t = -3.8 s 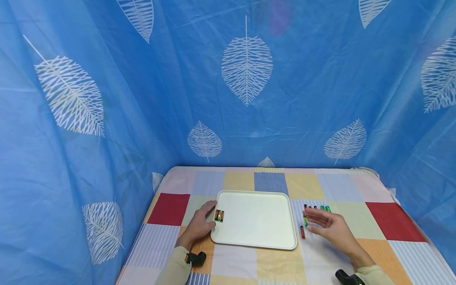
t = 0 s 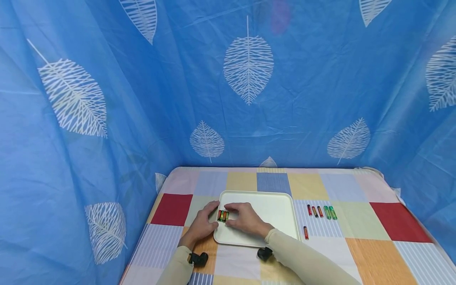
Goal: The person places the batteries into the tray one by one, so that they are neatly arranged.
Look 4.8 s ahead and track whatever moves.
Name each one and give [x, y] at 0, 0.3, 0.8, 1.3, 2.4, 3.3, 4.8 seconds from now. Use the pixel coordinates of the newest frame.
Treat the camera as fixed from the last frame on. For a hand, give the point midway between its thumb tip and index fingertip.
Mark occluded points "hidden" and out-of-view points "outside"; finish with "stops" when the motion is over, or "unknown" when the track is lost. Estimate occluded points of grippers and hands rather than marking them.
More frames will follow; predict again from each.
right hand: [226, 216] [228, 216] [240, 215] [258, 218] [302, 223] [307, 230] [307, 227]

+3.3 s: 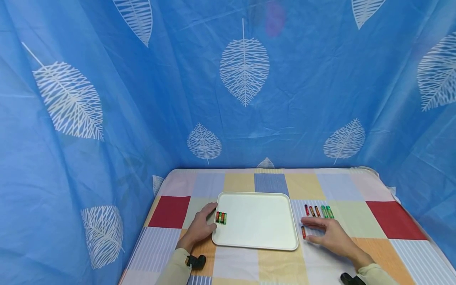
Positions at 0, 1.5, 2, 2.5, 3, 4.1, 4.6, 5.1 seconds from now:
red and black battery: [304, 233] [303, 227] [296, 222] [281, 219] [265, 216] [237, 219] [230, 218] [228, 218]
right hand: [305, 230] [304, 227] [297, 220] [282, 218] [266, 216] [237, 218] [229, 218] [226, 217]

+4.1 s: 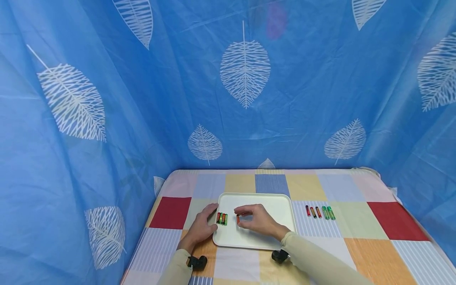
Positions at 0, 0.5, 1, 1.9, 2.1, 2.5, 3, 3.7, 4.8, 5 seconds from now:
red and black battery: [238, 220] [231, 220] stops
right hand: [238, 219] [230, 219] [227, 219] [238, 215] [245, 213] [262, 208] [286, 204] [326, 203] [330, 210] [329, 211]

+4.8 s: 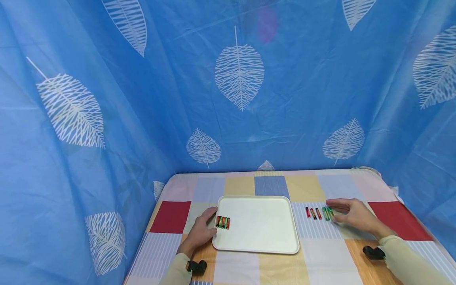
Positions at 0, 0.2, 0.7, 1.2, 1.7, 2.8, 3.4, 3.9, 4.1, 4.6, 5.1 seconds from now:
large green battery: [331, 213] [331, 213] [330, 213] [333, 211] [327, 207] [285, 210] [260, 215] [249, 218] [246, 219] [235, 222] [232, 223]
right hand: [330, 211] [329, 212] [330, 213] [333, 212] [330, 206] [287, 208] [262, 214] [249, 218] [245, 218] [235, 222] [230, 223]

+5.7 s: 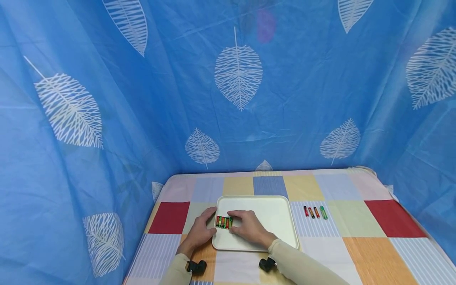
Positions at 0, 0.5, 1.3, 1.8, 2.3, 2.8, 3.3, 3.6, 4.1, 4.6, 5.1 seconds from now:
right hand: [229, 222] [233, 222] [252, 214] [270, 212] [288, 209] [303, 206] [318, 206] [322, 206] [325, 207] [324, 211] [323, 212]

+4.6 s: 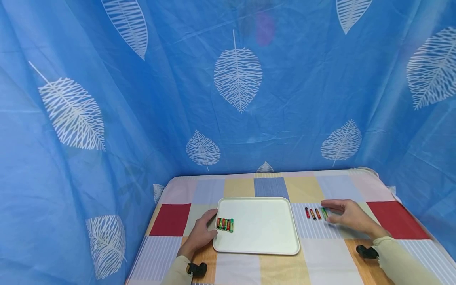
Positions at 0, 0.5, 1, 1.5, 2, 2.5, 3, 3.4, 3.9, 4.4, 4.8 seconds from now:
large green battery: [326, 215] [325, 214] [326, 212] [322, 207] [308, 207] [292, 211] [275, 214] [264, 218] [252, 221] [240, 224] [235, 224]
right hand: [325, 212] [324, 213] [325, 212] [322, 207] [309, 206] [293, 211] [276, 214] [265, 218] [251, 223] [239, 224] [235, 224]

